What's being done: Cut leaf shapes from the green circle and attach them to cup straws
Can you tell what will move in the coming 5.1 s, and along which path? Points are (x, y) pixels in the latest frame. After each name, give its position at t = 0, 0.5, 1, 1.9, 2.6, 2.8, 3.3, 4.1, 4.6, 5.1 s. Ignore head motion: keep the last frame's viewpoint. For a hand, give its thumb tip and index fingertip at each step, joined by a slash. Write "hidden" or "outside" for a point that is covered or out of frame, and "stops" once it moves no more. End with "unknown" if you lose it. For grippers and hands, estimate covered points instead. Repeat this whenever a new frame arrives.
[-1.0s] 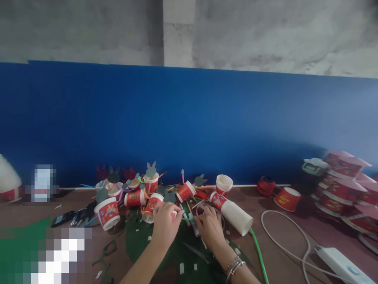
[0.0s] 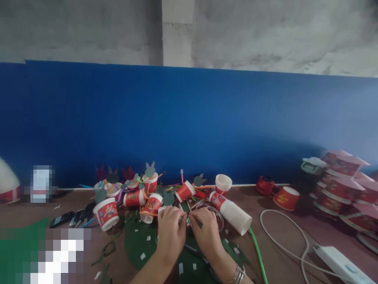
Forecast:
red paper cup with green straw: (167, 215) (167, 216) (165, 215) (164, 215) (164, 215) (161, 218) stops
small glue tube: (189, 221) (189, 221) (194, 230) (186, 214) (198, 210) (197, 213) (194, 221) stops
small green leaf cutout: hidden hidden hidden hidden hidden hidden (186, 207) (188, 227) hidden hidden
left hand: (184, 215)/(187, 219) (181, 211)/(184, 216) (177, 211)/(181, 216) (176, 212)/(180, 213) (177, 211)/(180, 214) (181, 215)/(183, 219) (181, 211)/(183, 211) (177, 220)/(181, 219) (177, 216)/(179, 215) (176, 217)/(180, 217)
right hand: (191, 215)/(188, 219) (197, 211)/(194, 216) (192, 216)/(193, 217) (189, 213)/(186, 212) (193, 205)/(193, 210) (184, 207)/(187, 219) (189, 210)/(189, 218) (188, 221)/(191, 225) (189, 205)/(191, 209) (185, 201)/(187, 205)

